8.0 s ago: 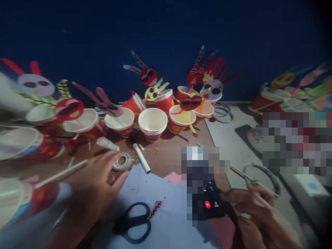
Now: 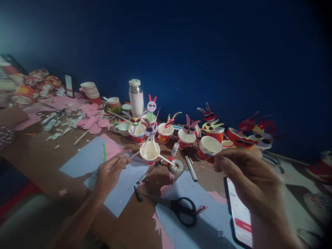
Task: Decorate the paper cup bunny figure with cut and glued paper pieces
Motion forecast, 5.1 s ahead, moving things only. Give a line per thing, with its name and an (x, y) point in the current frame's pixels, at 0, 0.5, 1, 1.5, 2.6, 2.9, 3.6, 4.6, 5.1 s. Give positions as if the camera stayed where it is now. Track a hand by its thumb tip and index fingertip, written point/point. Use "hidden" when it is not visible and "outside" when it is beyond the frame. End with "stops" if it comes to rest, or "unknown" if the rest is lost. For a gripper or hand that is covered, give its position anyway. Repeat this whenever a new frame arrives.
small tape roll: (176, 167) (177, 165) (188, 166) hidden hidden hidden hidden hidden hidden
small red paper piece: hidden hidden hidden (173, 162) (173, 162) hidden hidden (184, 167) (167, 185)
left hand: (125, 160)/(128, 162) (129, 160)/(131, 158) (126, 160)/(129, 158) (124, 161)/(127, 160) (151, 182)/(158, 181) (158, 186)/(165, 189) (152, 205)/(158, 205) (153, 202)/(159, 205) (172, 190)/(169, 186)
right hand: (218, 160)/(216, 158) (176, 168)/(176, 157) (190, 167)/(188, 160) (176, 167)/(174, 160) (181, 161)/(175, 159) (176, 166)/(172, 162) (181, 168)/(178, 169) (190, 165)/(186, 162) (172, 186)/(170, 188)

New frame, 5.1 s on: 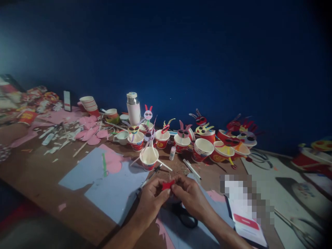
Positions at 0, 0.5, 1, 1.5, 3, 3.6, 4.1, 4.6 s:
red paper cup bunny with white face and straw arms: (149, 158) (149, 158) (149, 158) (149, 158) (128, 164) (125, 166) (149, 176) hidden
black-handled scissors: (185, 214) (185, 214) (185, 214) (185, 214) (180, 209) (188, 199) (180, 195) (178, 192)
small red paper piece: (168, 185) (165, 188) (164, 192) (159, 196) (138, 199) (138, 199) hidden hidden
left hand: (172, 190)/(169, 187) (166, 189)/(165, 192) (166, 192)/(164, 196) (157, 195)/(157, 199) (127, 165)/(125, 152) (116, 166)/(117, 150) (146, 178)/(141, 160) unknown
right hand: (172, 185)/(171, 188) (171, 188)/(169, 192) (170, 190)/(167, 195) (167, 191)/(163, 192) (192, 212)/(181, 202) (186, 215)/(173, 187) (175, 207)/(172, 199) (175, 203)/(173, 198)

